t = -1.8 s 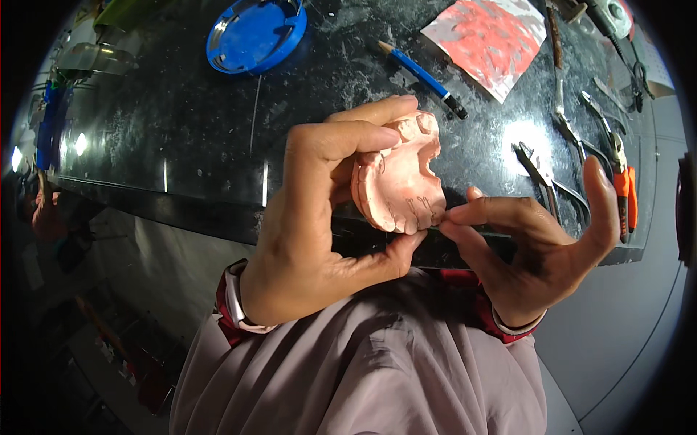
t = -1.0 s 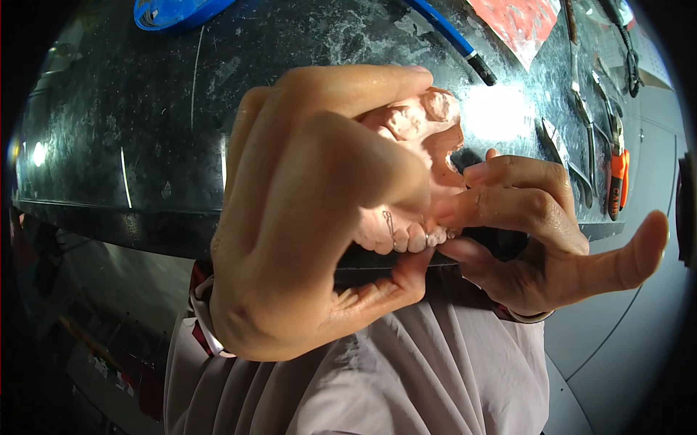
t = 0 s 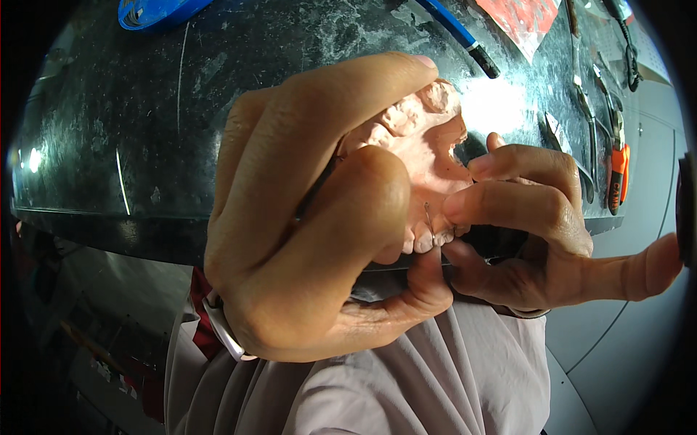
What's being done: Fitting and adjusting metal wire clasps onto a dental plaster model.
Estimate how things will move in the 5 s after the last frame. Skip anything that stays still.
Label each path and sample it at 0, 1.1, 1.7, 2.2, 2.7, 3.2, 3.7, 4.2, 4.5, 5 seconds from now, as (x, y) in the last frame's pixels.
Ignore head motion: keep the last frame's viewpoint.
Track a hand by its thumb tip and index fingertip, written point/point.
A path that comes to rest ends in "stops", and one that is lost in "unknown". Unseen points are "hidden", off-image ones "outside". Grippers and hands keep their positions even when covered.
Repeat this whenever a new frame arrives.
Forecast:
pink dental plaster model: (419, 165) (418, 163) (450, 137) (467, 165) (462, 164) (461, 163) (447, 150) stops
bent metal wire clasp: (436, 223) (437, 220) (457, 206) (473, 194) (482, 193) (478, 192) (457, 195) (478, 206) (478, 207) (474, 210)
left hand: (465, 247)/(372, 225) (421, 229)/(384, 147) (478, 226)/(492, 165) (503, 213)/(497, 188) (484, 228)/(486, 187) (487, 229)/(488, 189) (422, 215)/(442, 181) (424, 203)/(448, 182) (429, 209)/(449, 190) (421, 212)/(412, 185)
right hand: (430, 227)/(515, 198) (440, 243)/(678, 194) unknown

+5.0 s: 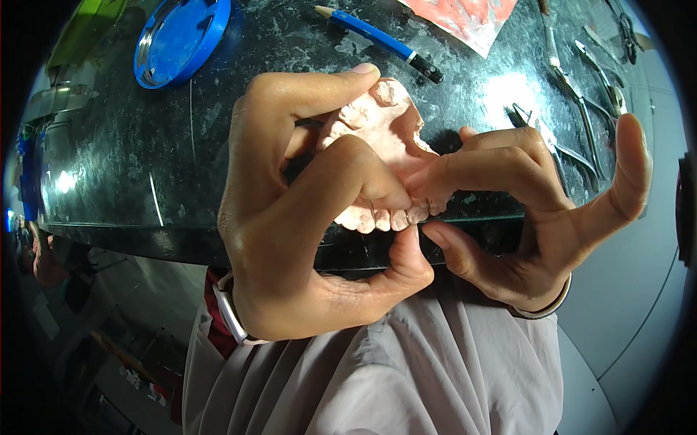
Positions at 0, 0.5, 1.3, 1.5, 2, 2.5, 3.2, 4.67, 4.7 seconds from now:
pink dental plaster model: (383, 156) (385, 160) (430, 185) (427, 167) (369, 146) (369, 148) hidden (416, 171) (408, 174)
bent metal wire clasp: (420, 208) (415, 209) (407, 198) (405, 195) (401, 189) (402, 198) hidden (436, 193) (427, 204)
left hand: (390, 215)/(372, 191) (418, 212)/(362, 138) (414, 222)/(382, 56) (429, 218)/(365, 7) (442, 199)/(317, 34) (487, 233)/outside (425, 210)/outside (436, 215)/outside (440, 219)/outside
right hand: (416, 230)/(647, 89) (423, 232)/(651, 111) (453, 218)/(667, 116) (458, 243)/(658, 120) (437, 233)/(624, 107) (409, 204)/(641, 78) (446, 235)/(636, 192) (479, 211)/(652, 171) (473, 212)/(661, 170)

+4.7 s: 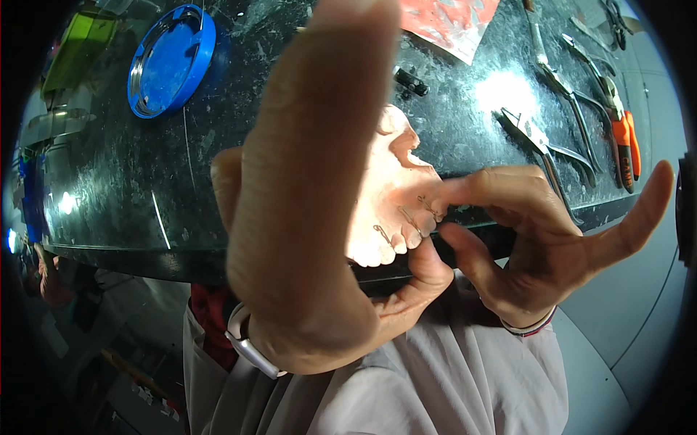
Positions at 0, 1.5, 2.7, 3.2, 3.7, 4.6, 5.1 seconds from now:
pink dental plaster model: (390, 194) (370, 190) (370, 190) (370, 190) (370, 190) (370, 190) (347, 171)
bent metal wire clasp: (419, 215) (405, 333) (445, 331) (430, 314) (425, 312) (448, 323) (398, 197)
small steel pliers: (568, 96) (568, 96) (510, 313) (497, 294) (490, 295) (586, 118) (586, 118)
left hand: (433, 229)/outside (419, 351)/(419, 351) (447, 343)/(464, 351) (427, 319)/(446, 336) (421, 319)/(436, 336) (415, 349)/(440, 335) (363, 251)/(333, 145)
right hand: (465, 220)/(658, 159) (564, 152)/(589, 139) (505, 340)/(532, 290) (489, 298)/(528, 290) (486, 308)/(520, 285) (455, 363)/(441, 356) (408, 240)/(404, 206)

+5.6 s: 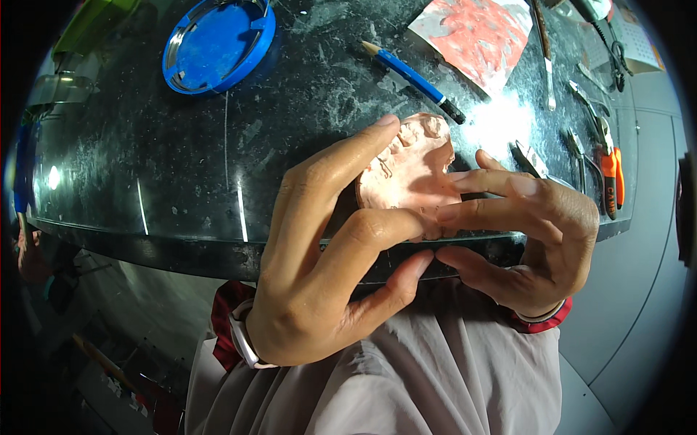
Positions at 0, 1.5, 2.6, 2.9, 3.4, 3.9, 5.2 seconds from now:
pink dental plaster model: (412, 174) (404, 177) (428, 170) (427, 167) (424, 168) (433, 173) (422, 171)
bent metal wire clasp: (433, 221) (425, 223) (452, 199) (453, 200) (448, 199) (453, 198) (442, 201)
left hand: (418, 254)/(400, 217) (424, 233)/(390, 229) (471, 207)/(429, 208) (455, 209)/(411, 216) (468, 210)/(429, 213) (456, 206)/(413, 222) (426, 209)/(400, 219)
right hand: (443, 255)/(518, 151) (436, 234)/(552, 135) (475, 232)/(487, 206) (468, 239)/(469, 218) (470, 242)/(480, 220) (476, 236)/(566, 174) (487, 238)/(643, 166)

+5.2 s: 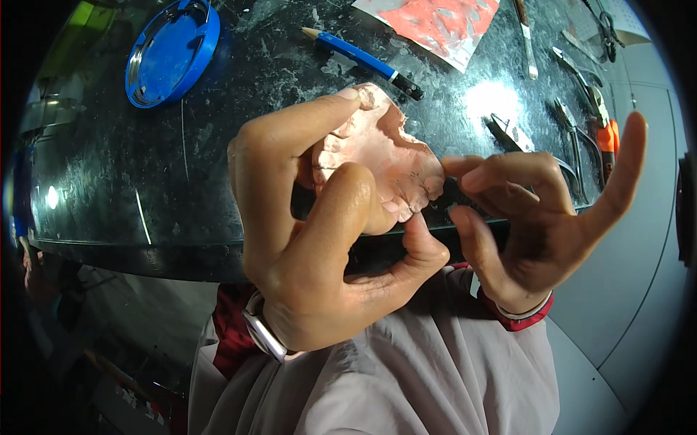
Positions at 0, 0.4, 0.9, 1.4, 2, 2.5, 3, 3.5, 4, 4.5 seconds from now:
pink dental plaster model: (377, 158) (378, 156) (385, 159) (375, 169) (374, 165) (378, 165) (384, 169) (372, 154) (440, 177) hidden
bent metal wire clasp: (409, 189) (409, 188) (416, 194) (396, 195) (395, 192) (402, 194) (416, 193) hidden hidden hidden
left hand: (395, 199)/(361, 212) (383, 203)/(371, 203) (392, 206)/(380, 210) (390, 206)/(373, 207) (382, 207)/(358, 214) (396, 202)/(377, 217) (413, 195)/(377, 200) (402, 208)/(403, 178) (400, 213)/(429, 154) (417, 225)/(481, 142)
right hand: (462, 228)/(646, 137) (430, 212)/(490, 97) (428, 216)/(669, 150) (432, 226)/(431, 212) (415, 236)/(419, 202) (431, 237)/(424, 212) (455, 220)/(455, 207) (424, 244)/(520, 187) (453, 231)/(567, 180) (437, 220)/(565, 162)

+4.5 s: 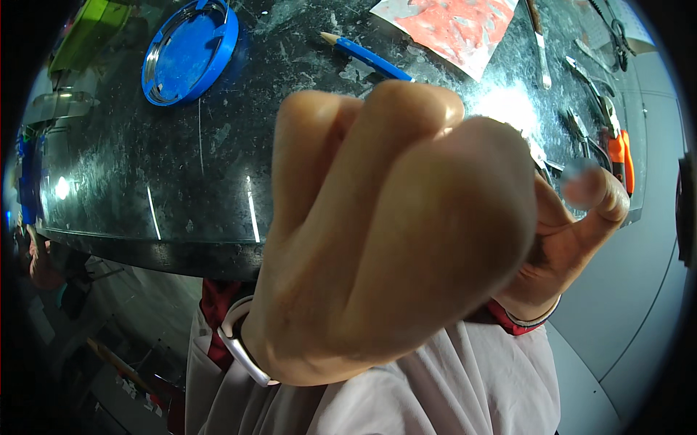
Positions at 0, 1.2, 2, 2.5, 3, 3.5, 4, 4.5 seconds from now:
pink dental plaster model: hidden (420, 149) (367, 187) stops
bent metal wire clasp: hidden hidden (418, 242) (427, 324) (437, 339) (451, 345) stops
small steel pliers: (582, 135) (582, 135) (582, 135) (582, 135) (595, 146) (529, 328) (521, 332) (519, 331)
left hand: (420, 234)/(481, 160) (406, 242)/(457, 164) (372, 251)/(374, 162) (427, 335)/(423, 336) (436, 351)/(417, 359) (448, 354)/(442, 367) (436, 353)/(444, 364) (437, 345)/(446, 358)
right hand: (440, 230)/(567, 176) (441, 232)/(568, 150) (428, 256)/(606, 158) (539, 221)/(582, 202) (588, 160)/(599, 155) (517, 331)/(523, 302) (512, 327)/(519, 305) (504, 326)/(522, 306)

